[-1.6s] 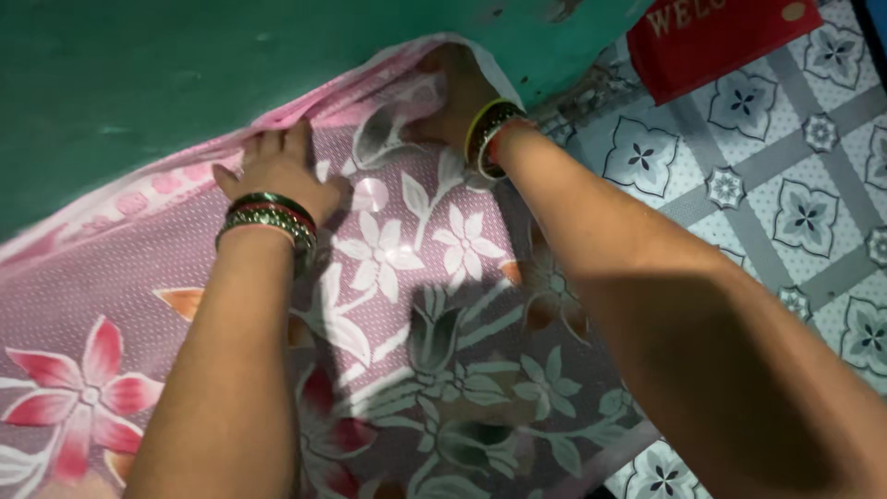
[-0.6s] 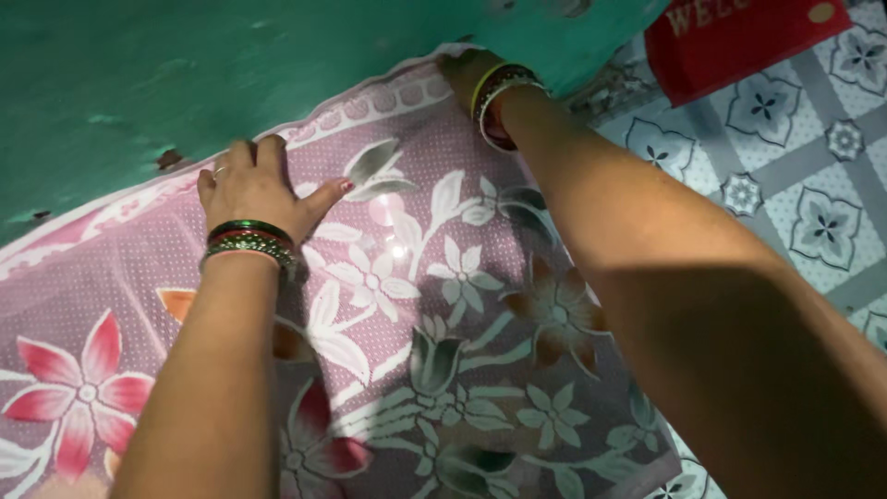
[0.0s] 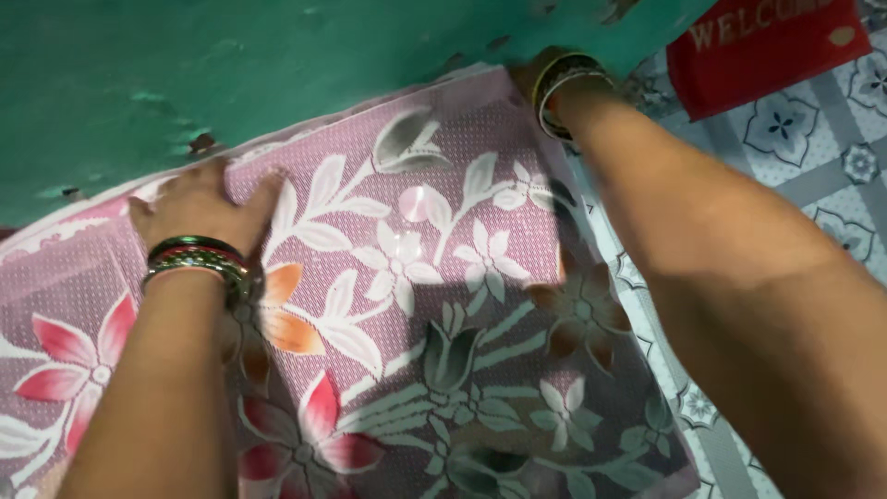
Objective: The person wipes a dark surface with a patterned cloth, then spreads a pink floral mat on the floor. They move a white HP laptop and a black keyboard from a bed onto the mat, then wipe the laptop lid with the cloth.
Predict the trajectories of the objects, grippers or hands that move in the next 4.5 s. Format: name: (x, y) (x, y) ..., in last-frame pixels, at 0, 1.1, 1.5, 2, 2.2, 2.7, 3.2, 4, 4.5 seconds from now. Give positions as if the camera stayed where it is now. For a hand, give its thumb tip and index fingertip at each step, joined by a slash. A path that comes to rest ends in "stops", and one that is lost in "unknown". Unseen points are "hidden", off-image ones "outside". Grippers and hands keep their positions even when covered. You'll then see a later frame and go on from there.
pink floral mat: (340, 347) (291, 319) (303, 342) (321, 348) (331, 342) (331, 346) (342, 369) (373, 397) (399, 396)
left hand: (274, 183)/(206, 160) (191, 386)/(124, 370) (244, 400)/(183, 369) (216, 284)/(154, 246) (210, 290)/(135, 247) (198, 292)/(135, 255) (149, 426)/(93, 411) outside outside
right hand: (458, 89)/(477, 78) (269, 335)/(256, 279) (266, 355)/(285, 301) (278, 157)/(301, 149) (333, 148)/(349, 138) (318, 144)/(358, 138) (251, 360)/(250, 303) (202, 466)/(202, 395) (295, 447)/(311, 381)

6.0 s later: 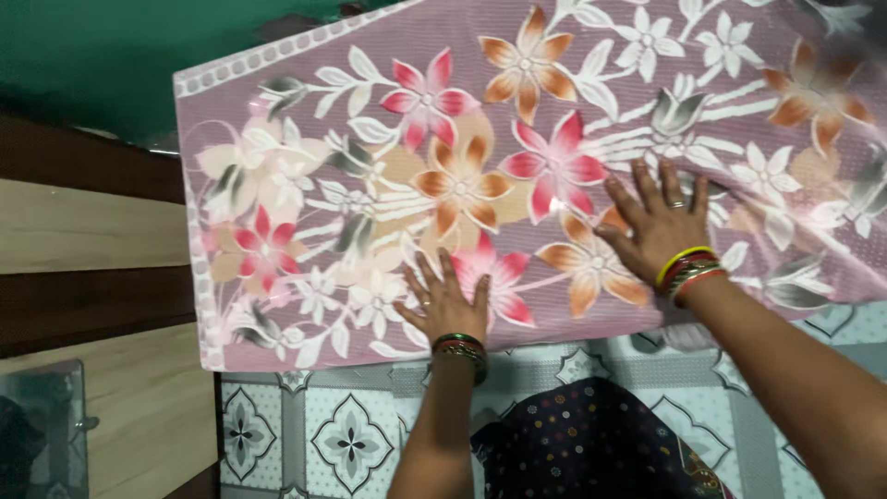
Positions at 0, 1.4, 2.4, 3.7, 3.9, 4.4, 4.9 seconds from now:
pink floral mat: (499, 180) (474, 174) (469, 176) (472, 190) (472, 201) (553, 239) (553, 239)
left hand: (487, 279)/(442, 252) (368, 296)/(316, 277) (386, 295)/(340, 275) (338, 245)/(273, 221) (358, 280)/(301, 256) (487, 349)/(445, 304) (727, 442)/(708, 370)
right hand: (601, 233)/(611, 181) (465, 276)/(483, 222) (477, 293)/(495, 236) (404, 280)/(409, 217) (443, 270)/(466, 209) (592, 330)/(618, 258) (775, 469)/(821, 374)

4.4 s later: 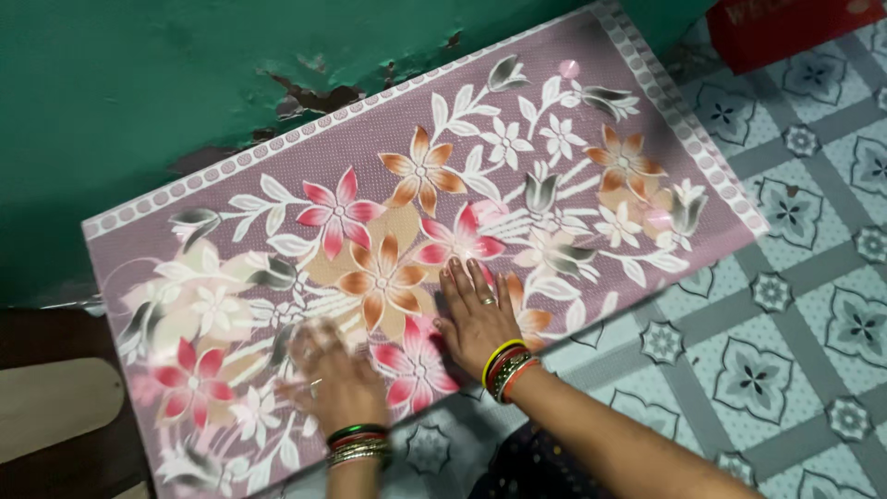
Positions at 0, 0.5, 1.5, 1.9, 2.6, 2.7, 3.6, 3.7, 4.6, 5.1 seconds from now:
left hand: (361, 353)/(323, 319) (475, 357)/(442, 303) (468, 252)/(397, 146) (528, 316)/(546, 204) outside outside outside outside outside outside
right hand: (433, 325)/(444, 270) (496, 365)/(483, 288) (481, 278)/(485, 145) (524, 317)/(554, 208) outside outside outside outside outside outside

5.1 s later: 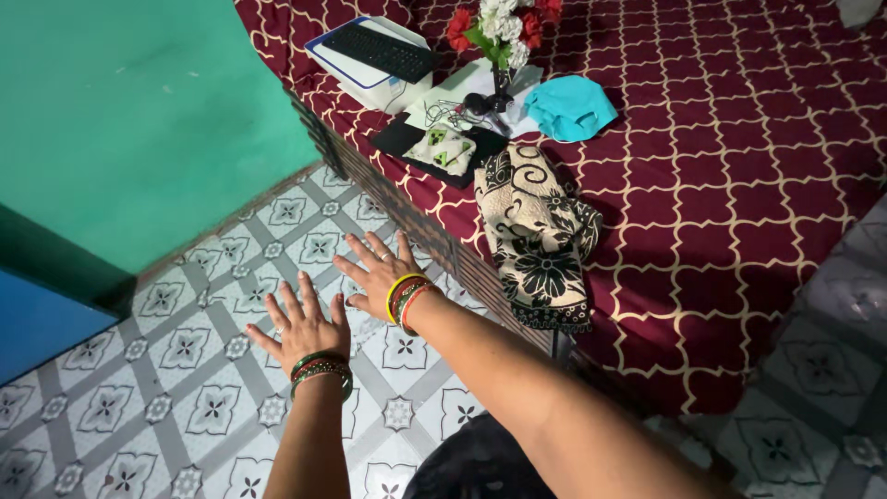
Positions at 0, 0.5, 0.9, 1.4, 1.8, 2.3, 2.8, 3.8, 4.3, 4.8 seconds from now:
black keyboard: (380, 51) (380, 51) (380, 51) (380, 51) (380, 51) (380, 51) (380, 51) (406, 44) (429, 69) (457, 134)
left hand: (337, 296)/(298, 272) (342, 256)/(311, 229) (336, 213)/(307, 187) (359, 179)/(332, 152) (379, 146)/(353, 119) (381, 97)/(364, 80) (398, 92)/(386, 93) (423, 63)/(394, 89) (449, 93)/(422, 113) (467, 148)/(452, 166)
right hand: (351, 300)/(334, 256) (358, 268)/(343, 223) (360, 234)/(347, 190) (380, 197)/(366, 155) (391, 157)/(382, 124) (384, 108)/(378, 83) (406, 98)/(402, 70) (419, 57)/(453, 75) (458, 77)/(480, 104) (485, 128)/(508, 148)

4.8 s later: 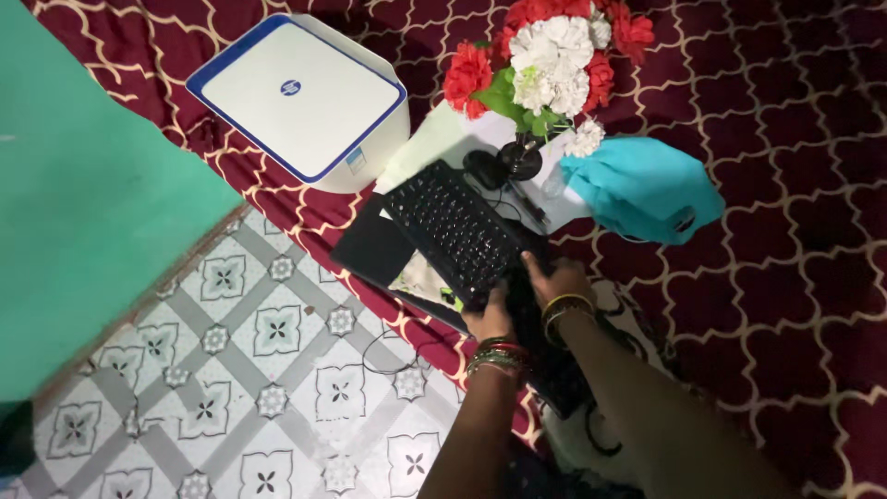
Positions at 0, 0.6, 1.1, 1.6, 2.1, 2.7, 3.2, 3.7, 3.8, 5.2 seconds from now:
black keyboard: (492, 284) (487, 270) (531, 301) (531, 301) (531, 301) (531, 301) hidden hidden hidden hidden
white and blue HP printer (laptop-like device): (298, 97) (298, 97) (298, 97) (298, 97) (298, 97) (298, 97) (298, 97) (298, 97) (298, 97) (329, 151)
left hand: (499, 282)/(475, 294) (465, 281)/(459, 287) (471, 268)/(415, 247) (356, 289)/(290, 271) (305, 257)/(223, 247) (308, 142)/(255, 150) (309, 131)/(263, 139) (327, 146)/(269, 169) (325, 150)/(264, 175) (303, 198)/(312, 207)
right hand: (523, 253)/(553, 265) (489, 276)/(525, 247) (468, 278)/(465, 238) (352, 296)/(321, 245) (283, 273)/(260, 209) (285, 151)/(293, 103) (300, 135)/(310, 97) (331, 127)/(357, 76) (335, 128)/(364, 76) (352, 135)/(388, 104)

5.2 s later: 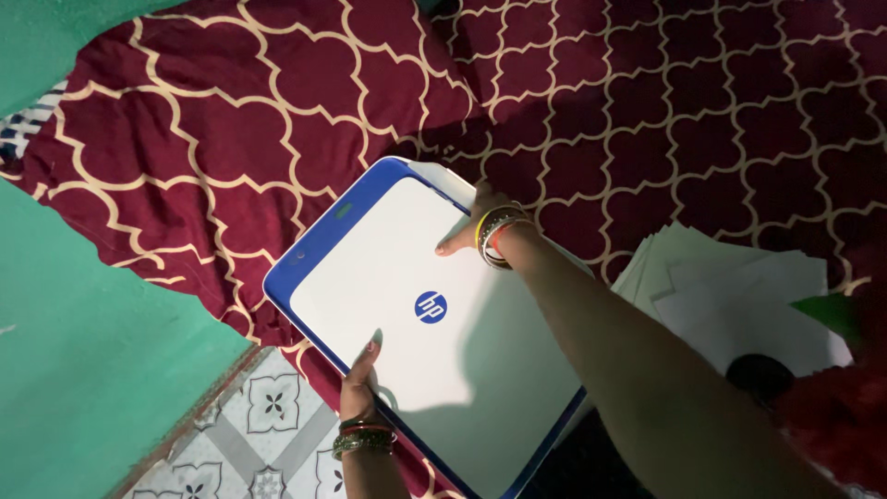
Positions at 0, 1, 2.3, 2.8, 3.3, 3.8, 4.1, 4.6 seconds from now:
white and blue HP printer (laptop-like device): (437, 319) (435, 343) (419, 314) (437, 355) (447, 353) (455, 381) (456, 416) outside
left hand: (374, 343)/(380, 337) (361, 384)/(372, 372) (371, 336)/(294, 359) (375, 353)/(307, 394) (377, 357)/(319, 382) (381, 381)/(332, 399) (383, 392)/(331, 411) (388, 443)/(325, 453)
right hand: (444, 255)/(484, 191) (455, 195)/(461, 212) (466, 210)/(482, 216) (440, 242)/(431, 230) (429, 246)/(414, 224) (428, 293)/(418, 235) (421, 305)/(425, 238) (410, 365)/(438, 261)

